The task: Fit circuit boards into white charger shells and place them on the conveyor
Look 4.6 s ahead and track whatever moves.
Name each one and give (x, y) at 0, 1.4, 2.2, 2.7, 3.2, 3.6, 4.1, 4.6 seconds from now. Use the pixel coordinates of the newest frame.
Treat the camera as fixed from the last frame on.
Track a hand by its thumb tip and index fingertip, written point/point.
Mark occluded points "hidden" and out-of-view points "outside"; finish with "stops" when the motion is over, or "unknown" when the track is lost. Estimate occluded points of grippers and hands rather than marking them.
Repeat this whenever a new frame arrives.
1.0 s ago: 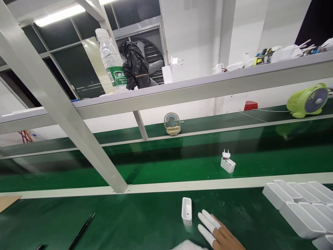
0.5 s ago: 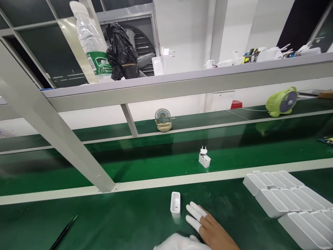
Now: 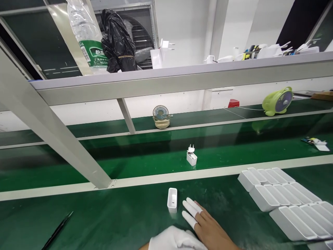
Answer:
white charger shell: (172, 199) (172, 199) (172, 199) (172, 199) (173, 198) (174, 199) (176, 208) (174, 202)
right hand: (192, 230)/(189, 225) (194, 237)/(185, 224) (191, 235)/(185, 209) (192, 232)/(185, 215) (191, 232)/(185, 216) (192, 232)/(184, 215) (193, 233)/(183, 216) (191, 230)/(183, 212)

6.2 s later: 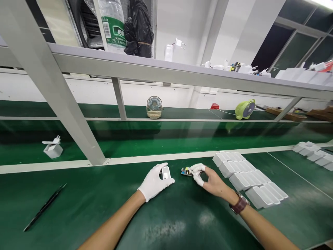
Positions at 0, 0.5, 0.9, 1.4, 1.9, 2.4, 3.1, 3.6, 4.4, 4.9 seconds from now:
white charger shell: (165, 174) (165, 173) (166, 177) (172, 185) (173, 187) (174, 188) (175, 187) (174, 189) stops
circuit board with white plug cap: (187, 172) (183, 184) (181, 179) (179, 186) (178, 188) (179, 188) (179, 188) (178, 189) (167, 184) (169, 180)
left hand: (172, 180)/(168, 164) (174, 183)/(167, 162) (171, 186)/(168, 164) (175, 190)/(174, 171) (175, 191)/(176, 173) (177, 190)/(178, 175) (178, 189)/(178, 174) (179, 193)/(180, 176) (175, 184)/(174, 177) (174, 188)/(174, 173)
right hand: (196, 175)/(193, 172) (196, 189)/(187, 175) (196, 184)/(190, 171) (193, 191)/(189, 179) (191, 193)/(186, 181) (190, 193)/(185, 181) (190, 193)/(184, 181) (188, 196)/(184, 182) (186, 196)/(179, 185) (181, 198)/(173, 189)

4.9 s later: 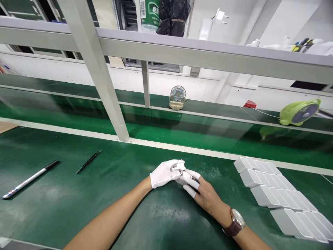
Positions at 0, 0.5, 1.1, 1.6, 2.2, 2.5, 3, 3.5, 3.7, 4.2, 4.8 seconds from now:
white charger shell: (182, 178) (181, 173) (183, 173) (181, 173) (182, 172) (187, 171) (190, 174) (189, 174) (189, 174) (188, 170) (184, 172)
circuit board with white plug cap: (180, 169) (176, 170) (179, 169) (178, 169) (177, 171) (184, 163) (184, 163) (183, 163) (184, 162) (190, 156) (183, 163)
left hand: (184, 175)/(186, 163) (176, 165)/(177, 154) (180, 165)/(181, 159) (179, 164)/(182, 159) (171, 159)/(177, 153) (179, 165)/(178, 153) (191, 185)/(191, 164) (191, 185)/(189, 162) (191, 184)/(190, 164) (187, 179)/(187, 163) (169, 160)/(174, 156)
right hand: (189, 187)/(183, 176) (186, 180)/(179, 172) (186, 179)/(181, 167) (185, 182)/(180, 169) (189, 181)/(182, 170) (193, 173)/(190, 163) (194, 169)/(186, 169) (193, 169)/(183, 169) (193, 169)/(184, 169) (195, 170)/(190, 163) (190, 178)/(185, 169)

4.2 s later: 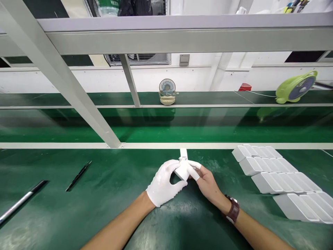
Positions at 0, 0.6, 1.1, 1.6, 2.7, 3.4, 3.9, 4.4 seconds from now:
white charger shell: (182, 171) (161, 192) (155, 192) (165, 188) (172, 179) (198, 179) (201, 176) (197, 178)
circuit board with white plug cap: (184, 156) (157, 181) (146, 190) (163, 172) (172, 163) (190, 174) (193, 173) (189, 176)
left hand: (183, 180)/(180, 164) (161, 163)/(166, 158) (159, 162)/(164, 157) (184, 188)/(179, 162) (184, 187)/(187, 169) (182, 178)/(181, 169) (183, 180)/(182, 170) (182, 182)/(184, 176)
right hand: (190, 170)/(185, 162) (186, 178)/(179, 171) (184, 180)/(177, 173) (188, 168)/(180, 166) (189, 171)/(182, 169) (185, 184)/(185, 169) (186, 182)/(184, 172) (195, 171)/(194, 160)

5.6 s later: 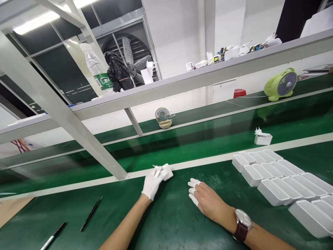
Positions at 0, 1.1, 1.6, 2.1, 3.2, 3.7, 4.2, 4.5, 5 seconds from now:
white charger shell: (166, 172) (168, 156) stops
circuit board with white plug cap: (158, 171) (98, 164) stops
white charger shell: hidden (277, 187) (275, 183) (203, 164) (168, 183) (168, 184) (172, 188) (168, 185) (161, 180)
left hand: (165, 171)/(163, 170) (198, 165)/(195, 160) (296, 218)/(287, 202) (215, 178)/(214, 180) (171, 187)/(168, 176) (168, 188)/(166, 172) (173, 194)/(171, 179) (169, 188)/(166, 174) (162, 183)/(157, 172)
right hand: (195, 195)/(190, 194) (190, 192)/(190, 189) (187, 190)/(186, 189) (189, 187)/(188, 180) (195, 196)/(189, 192) stops

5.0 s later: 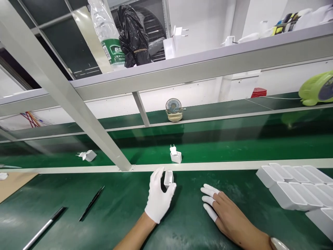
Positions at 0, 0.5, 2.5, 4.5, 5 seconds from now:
left hand: (170, 184)/(165, 170) (212, 242)/(208, 233) (203, 226)/(206, 224) (205, 225)/(197, 231) (202, 220)/(199, 228)
right hand: (209, 205)/(201, 198) (209, 222)/(196, 213) (203, 220)/(208, 222) unknown

